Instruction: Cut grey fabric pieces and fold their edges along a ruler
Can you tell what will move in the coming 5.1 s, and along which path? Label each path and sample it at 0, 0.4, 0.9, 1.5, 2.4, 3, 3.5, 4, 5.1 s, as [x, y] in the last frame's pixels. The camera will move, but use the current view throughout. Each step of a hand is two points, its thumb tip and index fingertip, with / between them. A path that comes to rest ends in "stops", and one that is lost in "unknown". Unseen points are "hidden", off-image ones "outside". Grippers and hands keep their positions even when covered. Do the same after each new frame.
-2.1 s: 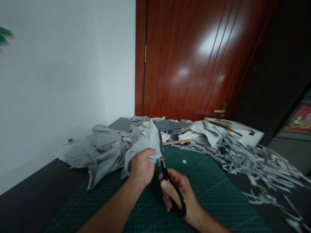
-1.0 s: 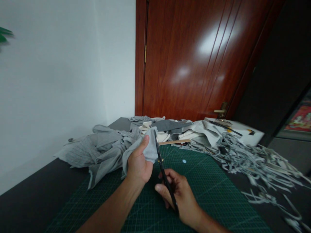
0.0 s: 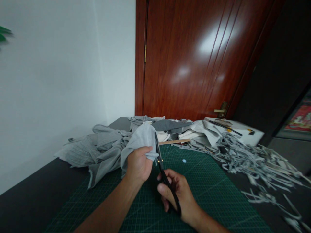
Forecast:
light grey fabric piece: [142, 141] [143, 141] [147, 144] [138, 145] stops
left hand: [155, 146]/[146, 130] [156, 148]/[148, 131] [147, 133]/[148, 130] [151, 135]/[148, 131] [154, 135]/[148, 132] [156, 137]/[151, 134] stops
right hand: [156, 188]/[158, 183] [160, 184]/[159, 183] [164, 180]/[161, 180] [159, 190]/[158, 186] [159, 194]/[158, 186] [162, 191]/[159, 184] [161, 191]/[159, 184] [161, 190]/[160, 183] [159, 189]/[160, 183]

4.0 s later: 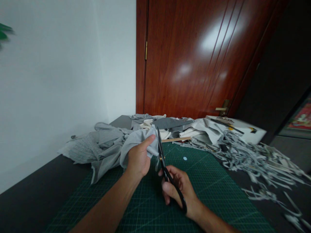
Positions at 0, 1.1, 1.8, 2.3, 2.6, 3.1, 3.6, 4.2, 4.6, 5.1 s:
light grey fabric piece: [140, 142] [140, 143] [140, 142] [141, 144] [144, 145] stops
left hand: [158, 135]/[153, 132] [158, 134]/[153, 134] [156, 134]/[151, 132] [149, 133]/[148, 131] [152, 136]/[152, 134] [154, 137]/[153, 136] stops
right hand: [162, 185]/[161, 179] [160, 185]/[161, 179] [157, 184]/[161, 180] [159, 189]/[160, 181] [163, 185]/[162, 181] [164, 181]/[163, 179] [165, 180]/[163, 177] [162, 178]/[164, 177] [163, 181]/[164, 177] [164, 182]/[163, 179]

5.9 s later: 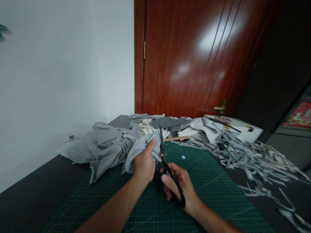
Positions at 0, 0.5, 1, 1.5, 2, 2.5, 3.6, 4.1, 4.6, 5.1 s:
black scissors: [165, 164] [165, 164] [166, 164] [170, 157] [195, 139] [206, 139] [209, 137] [208, 123] [188, 115] [190, 139]
light grey fabric piece: [144, 145] [145, 145] [145, 145] [145, 146] [165, 156] [166, 148] [179, 163] [187, 168] [171, 173] [165, 155]
left hand: [156, 137]/[154, 136] [155, 137]/[153, 137] [155, 137]/[152, 135] [157, 137]/[153, 135] [181, 155]/[180, 150] [156, 138]/[161, 137] [163, 157]/[163, 148] [180, 169]/[176, 160] [174, 182]/[179, 170] [169, 148]/[167, 141]
right hand: [161, 175]/[161, 175] [161, 175]/[161, 176] [160, 174]/[162, 175] [162, 169]/[166, 168] [184, 146]/[188, 145] [193, 142]/[198, 142] [199, 140]/[202, 141] [204, 134]/[202, 132] [181, 124]/[185, 122] [185, 140]/[186, 146]

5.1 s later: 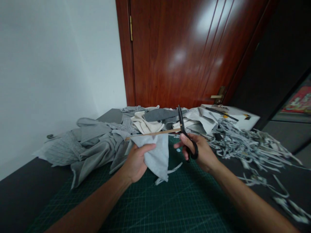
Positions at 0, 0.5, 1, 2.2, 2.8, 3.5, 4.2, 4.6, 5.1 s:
black scissors: [184, 133] [179, 141] [178, 140] [191, 135] [187, 136] [177, 146] [162, 158] [155, 167] [154, 169]
light grey fabric piece: [155, 153] [157, 158] [158, 160] [169, 163] [165, 159] [150, 149] [131, 135] [111, 130] [116, 130]
left hand: [160, 145]/[158, 136] [163, 149]/[162, 137] [165, 152]/[163, 138] [167, 176]/[169, 149] [172, 163]/[173, 151] [162, 148]/[160, 142] [142, 130]/[137, 125] [123, 119]/[116, 116] [124, 119]/[119, 117]
right hand: [178, 135]/[179, 141] [166, 150]/[175, 147] [166, 153]/[176, 147] [180, 140]/[185, 141] [177, 142]/[181, 144] [164, 158]/[171, 152] [159, 175]/[160, 169] [152, 195]/[153, 180] [153, 200]/[151, 180]

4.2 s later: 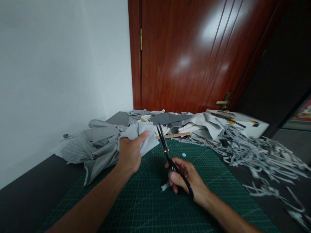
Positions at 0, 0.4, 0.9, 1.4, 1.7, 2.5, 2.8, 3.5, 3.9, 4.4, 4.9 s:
black scissors: [170, 160] [163, 167] [162, 170] stops
light grey fabric piece: [141, 137] [124, 131] [128, 132] [130, 135] [129, 136] [130, 135] [127, 132] [137, 130] stops
left hand: [152, 132]/[147, 128] [135, 122]/[128, 119] [136, 121]/[131, 119] [137, 124]/[132, 122] [136, 124]/[132, 124] [140, 126]/[136, 125] [142, 129]/[134, 119] [149, 142]/[146, 117] stops
right hand: [167, 175]/[167, 171] [162, 193]/[161, 180] [163, 197]/[159, 180] [164, 197]/[160, 181] [164, 200]/[160, 185] [162, 198]/[158, 186] [166, 193]/[159, 184] [169, 191]/[161, 182] [168, 194]/[160, 183] [166, 193]/[160, 185] [163, 191]/[162, 185]

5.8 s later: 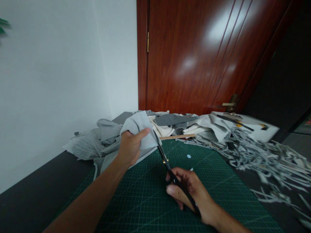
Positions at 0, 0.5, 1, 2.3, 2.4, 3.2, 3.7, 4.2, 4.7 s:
left hand: [153, 129]/[146, 119] [154, 133]/[146, 121] [155, 132]/[146, 119] [157, 136]/[150, 118] [157, 136]/[150, 118] [159, 138]/[153, 118] [159, 139]/[153, 118] [159, 141]/[153, 118] [160, 143]/[157, 120]

